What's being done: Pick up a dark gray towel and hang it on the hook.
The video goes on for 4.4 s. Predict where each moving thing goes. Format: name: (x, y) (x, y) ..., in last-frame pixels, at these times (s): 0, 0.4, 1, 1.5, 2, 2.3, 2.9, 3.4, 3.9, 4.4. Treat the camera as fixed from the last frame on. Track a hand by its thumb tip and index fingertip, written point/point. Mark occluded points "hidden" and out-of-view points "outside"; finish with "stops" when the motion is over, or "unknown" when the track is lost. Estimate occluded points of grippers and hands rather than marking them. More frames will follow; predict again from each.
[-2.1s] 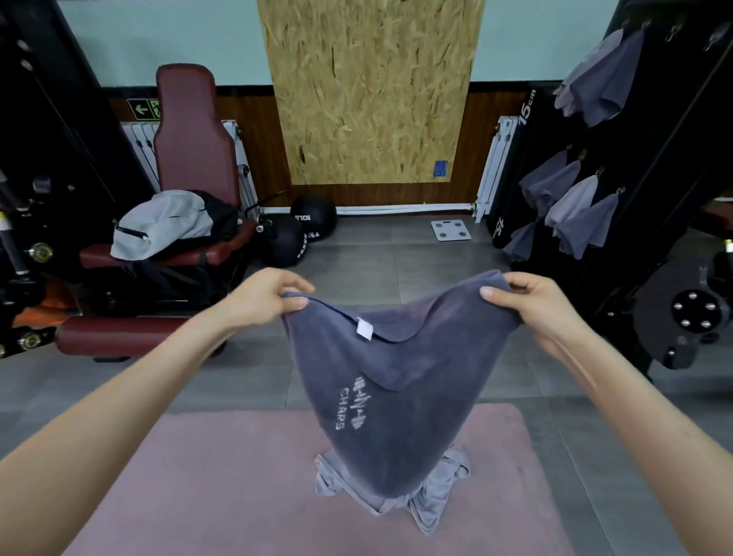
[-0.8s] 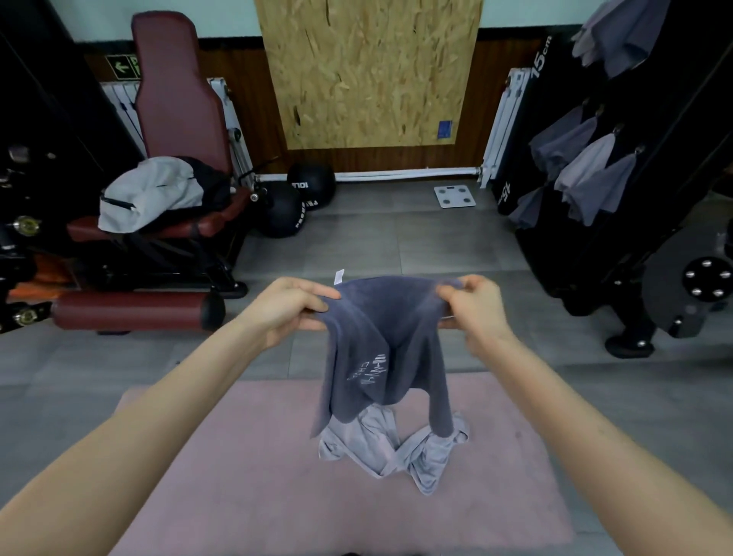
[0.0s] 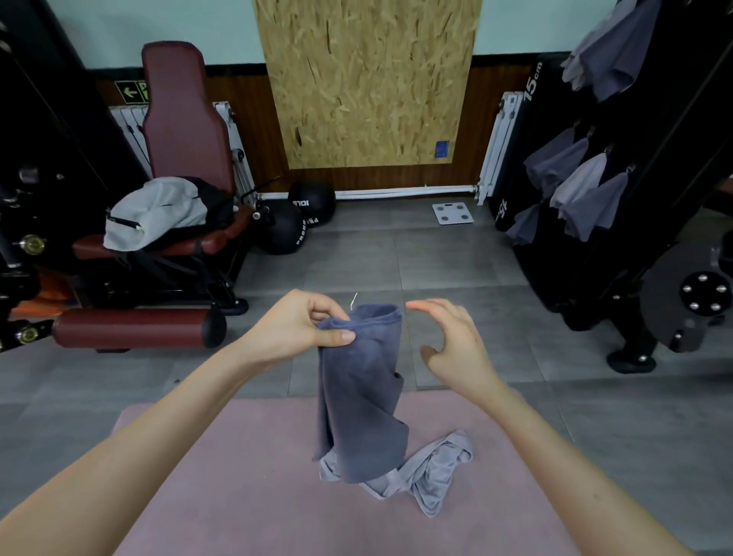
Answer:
dark gray towel: (361, 392) (339, 381) (355, 370) (370, 399) (367, 354) (360, 351) (394, 358) (399, 331) (409, 336) (482, 324)
left hand: (353, 340)/(351, 334) (316, 328)/(313, 321) (263, 329)/(267, 324) (284, 319)/(313, 318) (359, 281)/(354, 294) (351, 241)/(342, 259) (273, 338)/(290, 331) (299, 281)/(263, 240) (327, 273)/(297, 245) (410, 314)/(400, 281)
right hand: (428, 348)/(408, 305) (396, 339)/(399, 318) (399, 331)/(444, 330) (427, 333)/(432, 326) (452, 318)/(451, 286) (422, 353)/(420, 336) (442, 288)/(452, 309) (456, 255)/(447, 260) (462, 258)/(452, 260) (531, 256)/(523, 263)

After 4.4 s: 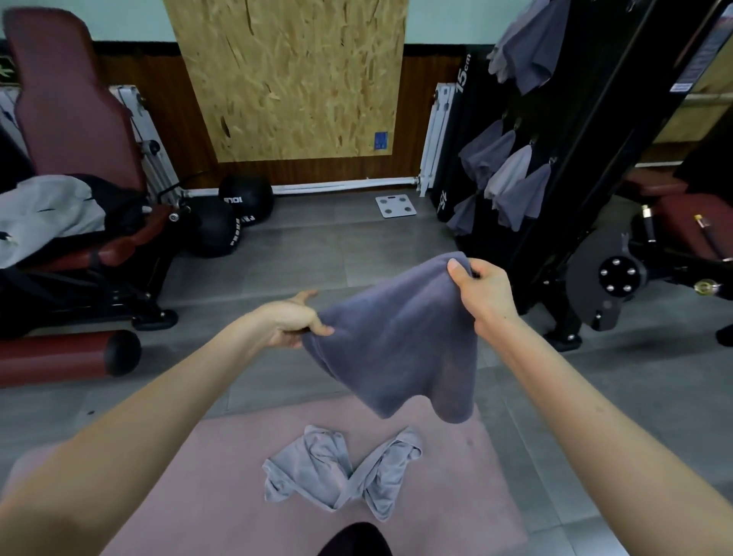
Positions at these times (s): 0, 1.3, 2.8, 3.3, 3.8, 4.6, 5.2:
dark gray towel: (407, 338) (435, 137) (556, 31) (558, 36) (554, 41) (436, 292) (436, 292)
left hand: (328, 332)/(320, 293) (418, 123)/(420, 121) outside outside/(587, 1) outside/(575, 9) (611, 24)/(608, 37) (600, 168)/(595, 183)
right hand: (452, 261)/(445, 269) (472, 129)/(481, 126) outside outside (594, 5)/(597, 6) (588, 71)/(590, 72) (535, 236)/(535, 241)

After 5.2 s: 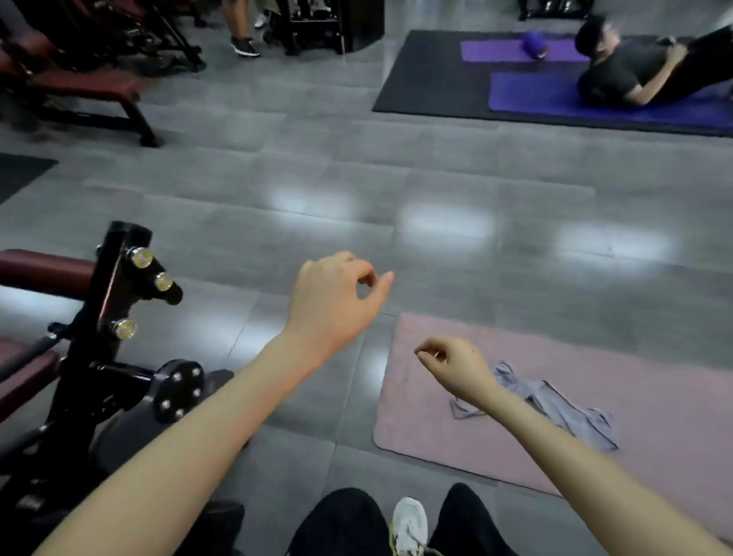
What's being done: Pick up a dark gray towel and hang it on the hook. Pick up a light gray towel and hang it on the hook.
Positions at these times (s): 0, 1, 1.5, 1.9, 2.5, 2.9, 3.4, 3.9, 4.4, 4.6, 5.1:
light gray towel: (544, 405) (544, 405) (544, 405) (544, 405) (544, 405) (536, 407) (610, 378) (716, 278) outside outside outside
left hand: (389, 272)/(370, 294) (541, 140)/(531, 151) (666, 152)/(665, 156) (696, 242)/(696, 246) (621, 364)/(619, 368) (586, 376)/(587, 384) (609, 351)/(609, 357) outside outside outside outside
right hand: (420, 351)/(414, 354) (544, 249)/(536, 252) (604, 262)/(606, 252) (623, 302)/(618, 298) (553, 369)/(552, 375) (541, 376)/(546, 378) (615, 349)/(611, 351) (708, 277)/(693, 282) outside/(705, 234) (731, 227)/(729, 222) outside

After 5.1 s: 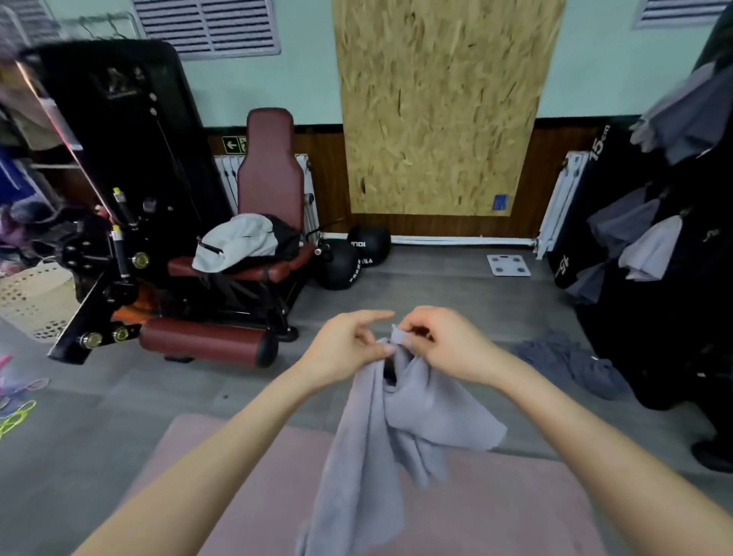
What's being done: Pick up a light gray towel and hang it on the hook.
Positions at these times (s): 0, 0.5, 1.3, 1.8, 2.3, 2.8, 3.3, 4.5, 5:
light gray towel: (387, 430) (394, 415) (366, 426) (371, 387) (389, 430) (430, 394) (431, 421) (398, 439) (437, 419)
left hand: (395, 349)/(397, 319) (412, 329)/(407, 326) (367, 322)/(367, 316) (340, 325)/(340, 314) (385, 338)/(373, 313) (373, 398)/(364, 386) (332, 410)/(316, 405) (400, 369)/(406, 355) (432, 318)/(434, 309)
right hand: (396, 335)/(397, 339) (444, 343)/(446, 340) (411, 371)/(422, 385) (458, 336)/(458, 340) (378, 339)/(372, 329) (465, 298)/(456, 296) (541, 323)/(535, 324) (431, 397)/(425, 376) (428, 336)/(433, 342)

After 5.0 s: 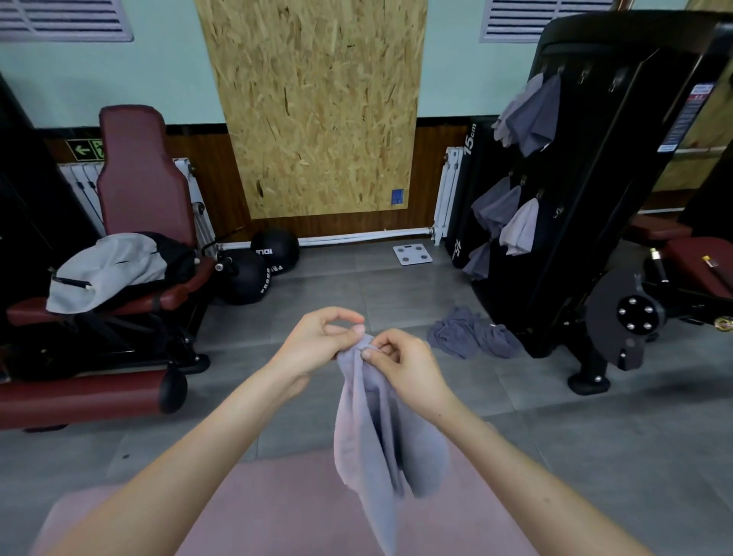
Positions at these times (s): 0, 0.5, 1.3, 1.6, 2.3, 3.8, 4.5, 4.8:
light gray towel: (384, 430) (376, 428) (293, 362) (298, 385) (321, 425) (325, 461) (296, 469) (306, 477)
left hand: (365, 332)/(365, 321) (373, 351)/(386, 321) (197, 240)/(233, 231) (157, 305)/(190, 292) (158, 366)/(179, 367) (327, 370)/(335, 400) (286, 419)/(291, 408) (248, 444)/(257, 433)
right hand: (364, 350)/(369, 356) (374, 344)/(384, 342) (406, 444)/(429, 449) (445, 417)/(435, 406) (449, 395)/(459, 394) (328, 438)/(303, 418) (366, 425)/(376, 422) (382, 409)/(389, 406)

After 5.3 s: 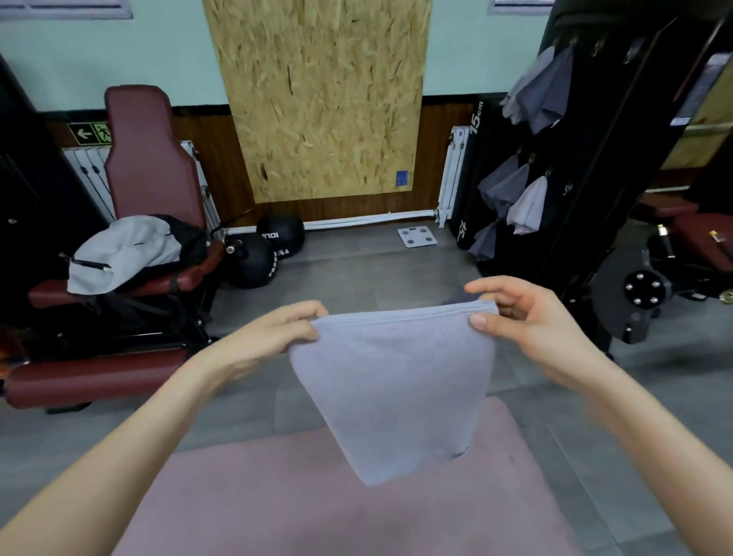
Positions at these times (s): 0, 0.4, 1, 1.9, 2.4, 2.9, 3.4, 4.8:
light gray towel: (397, 387) (391, 376) (450, 407) (553, 321) (508, 226) (503, 195) (528, 200) (543, 203)
left hand: (319, 340)/(323, 340) (344, 262)/(354, 264) (371, 322)/(367, 311) (493, 281)/(502, 273) (473, 207)/(473, 203) (482, 188)/(478, 193) (533, 188)/(543, 187) (547, 187)/(551, 193)
right hand: (467, 319)/(463, 289) (459, 402)/(453, 386) (509, 358)/(501, 353) (600, 280)/(593, 274) (546, 198)/(542, 198) (526, 177)/(522, 177) (538, 190)/(538, 189) (559, 205)/(563, 199)

